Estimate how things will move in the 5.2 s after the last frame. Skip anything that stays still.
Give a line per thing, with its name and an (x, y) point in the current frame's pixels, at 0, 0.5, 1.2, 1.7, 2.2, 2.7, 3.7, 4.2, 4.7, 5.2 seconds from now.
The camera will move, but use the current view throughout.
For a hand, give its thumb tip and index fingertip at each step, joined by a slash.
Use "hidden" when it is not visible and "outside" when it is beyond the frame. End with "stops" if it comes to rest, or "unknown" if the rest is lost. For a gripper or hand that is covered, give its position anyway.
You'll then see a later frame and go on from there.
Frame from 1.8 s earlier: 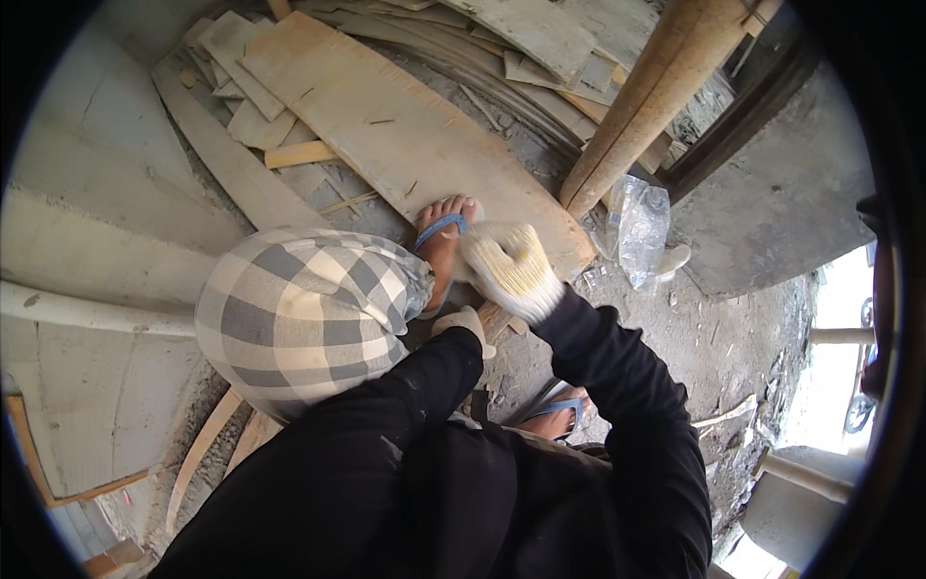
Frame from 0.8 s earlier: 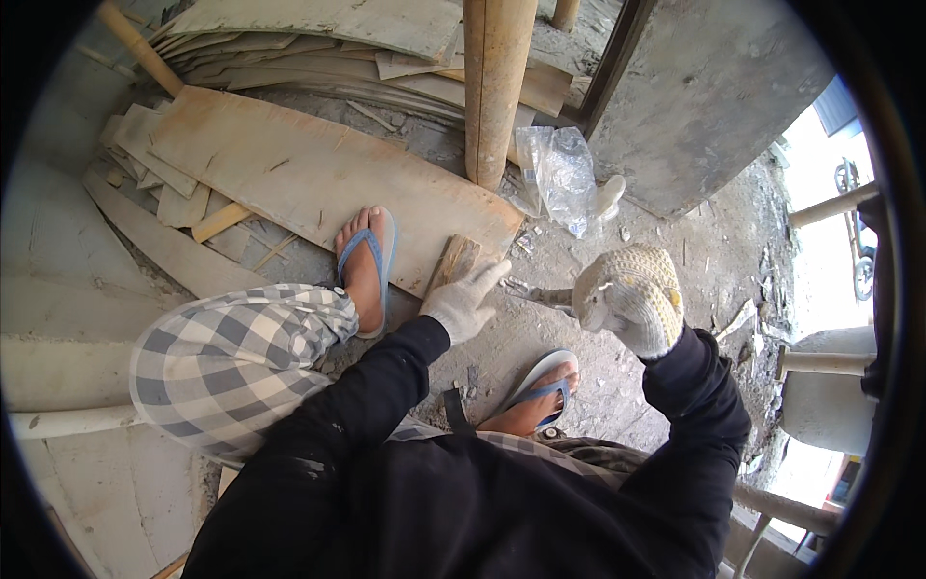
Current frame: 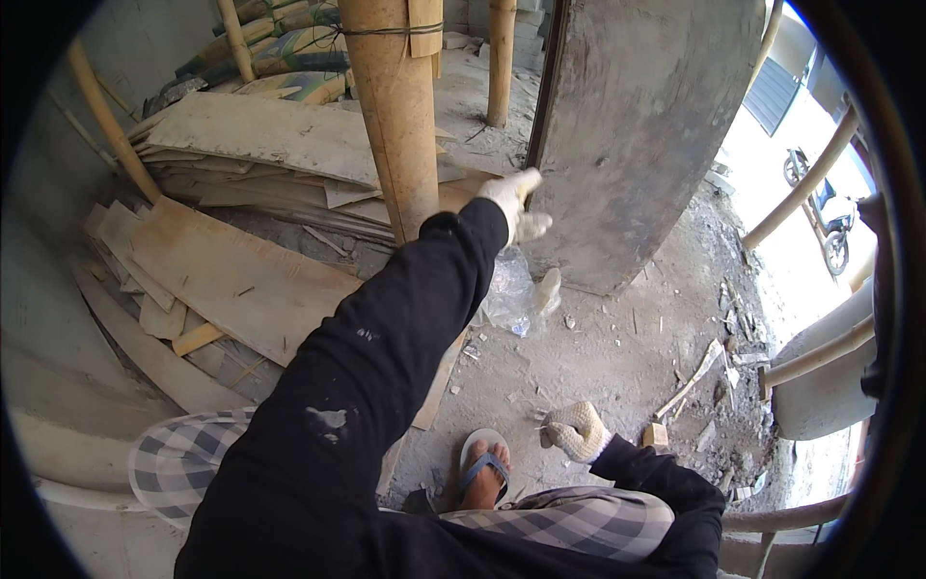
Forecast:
claw hammer: (547, 421) (536, 430) (545, 428) (269, 316) (267, 317) (253, 315) (239, 316) (276, 329) (318, 343) (359, 355)
short wooden block: (394, 452) (394, 452) (327, 355) (258, 341) (283, 358) (295, 353) (287, 347) (277, 368) stops
left hand: (534, 187)/(526, 204) (381, 451)/(351, 424) (367, 367)/(333, 354) (304, 370)/(280, 345) (331, 393)/(306, 381) (343, 391)/(314, 381) (345, 385)/(314, 379) (271, 314)/(245, 298) (278, 312)/(250, 293) (292, 318)/(270, 293)
right hand: (551, 425)/(548, 439) (538, 424)/(539, 438) (545, 388)/(544, 404) (262, 176)/(261, 233) (193, 248)/(214, 279) (207, 243)/(220, 273) (199, 253)/(210, 278) (206, 292)/(200, 298) (233, 319)/(230, 318) (414, 339)/(404, 342)

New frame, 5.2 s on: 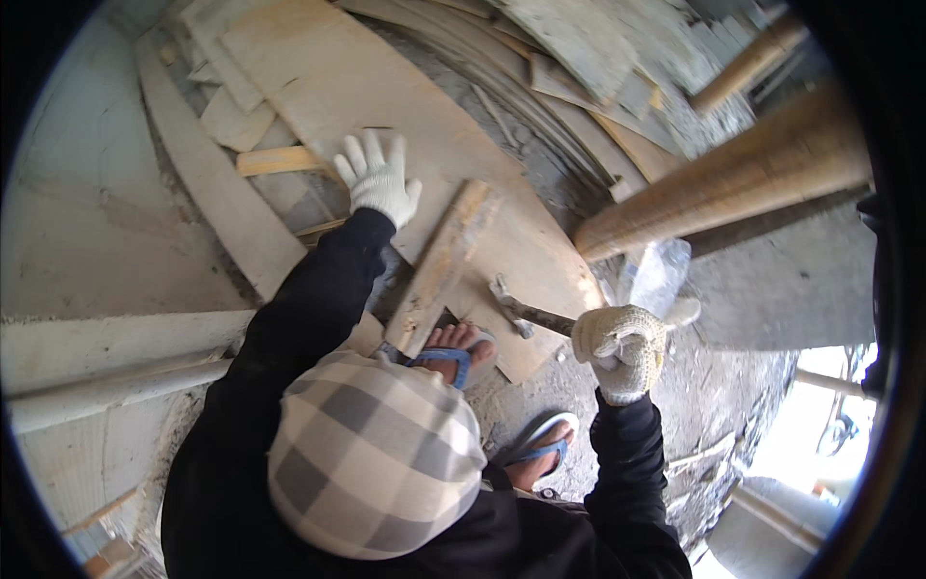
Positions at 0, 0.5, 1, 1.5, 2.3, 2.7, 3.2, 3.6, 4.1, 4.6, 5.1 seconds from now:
claw hammer: (543, 317) (619, 389) (633, 396) (637, 405) (633, 394) (625, 374) (424, 147) (457, 169) (450, 162) (450, 160) (408, 142)
short wooden block: (441, 266) (441, 266) (441, 266) (441, 266) (480, 273) (439, 241) (415, 247) (427, 246) (433, 245) (440, 244) (430, 228)
left hand: (423, 188)/(409, 144) (473, 304)/(464, 283) (596, 101)/(592, 93) (386, 154)/(352, 144) (466, 329)/(433, 323) (434, 304)/(393, 287) (427, 302)/(398, 269) (429, 305)/(401, 274) (430, 303)/(401, 269) (431, 303)/(403, 273) (416, 280)/(387, 249)
right hand: (626, 348)/(605, 338) (629, 419)/(616, 421) (633, 430)/(621, 429) (663, 418)/(650, 423) (679, 376)/(671, 386) (691, 313)/(652, 341) outside/(416, 29) (524, 25)/(480, 61) (491, 22)/(462, 56) (494, 35)/(479, 49) (417, 3)/(401, 41)

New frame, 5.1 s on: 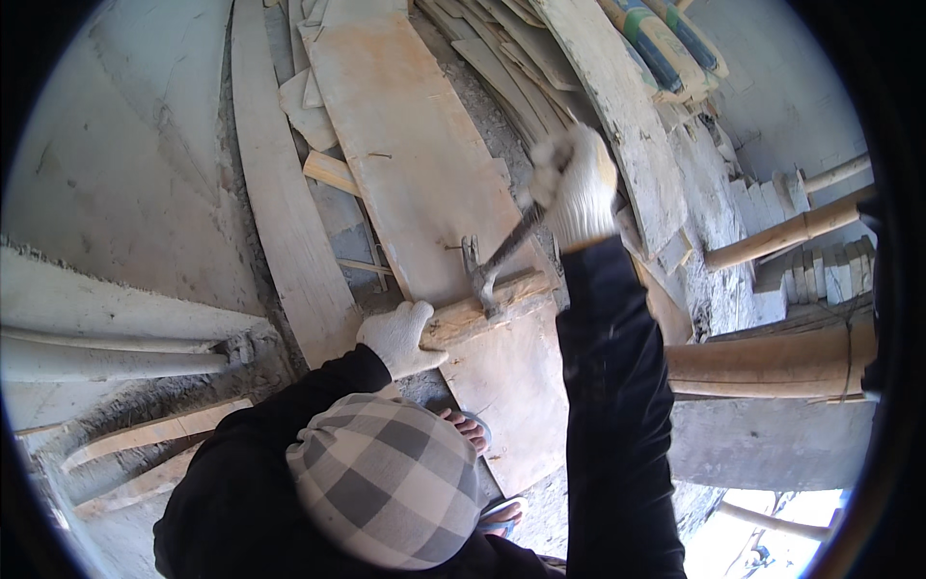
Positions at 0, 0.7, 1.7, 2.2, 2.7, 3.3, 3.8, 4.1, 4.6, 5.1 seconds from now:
claw hammer: (509, 246) (488, 269) (572, 445) (606, 491) (609, 516) (616, 517) (539, 525) (546, 523) (555, 537) (551, 494)
short wooden block: (475, 316) (476, 294) (476, 294) (476, 294) (476, 294) (476, 294) (476, 294) (476, 294) (476, 294) (491, 335)
long plywood board with rust stains: (446, 234) (446, 234) (446, 234) (446, 234) (446, 234) (446, 234) (446, 234) (443, 244) (461, 257) (471, 268)
left hand: (440, 354)/(422, 315) (458, 318)/(430, 247) (462, 324)/(457, 245) (470, 404)/(491, 385) (683, 450)/(732, 403) (588, 451)/(605, 396) (414, 298)/(379, 230) (401, 239)/(362, 224) (416, 237)/(416, 231) (458, 334)/(450, 309)
right hand: (579, 125)/(549, 152) (482, 230)/(494, 201) (646, 462)/(609, 468) (617, 486)/(594, 492) (612, 507)/(610, 512) (624, 512)/(626, 510) (539, 528)/(545, 517) (550, 536)/(555, 527) (547, 540)/(549, 532) (541, 495)/(545, 495)

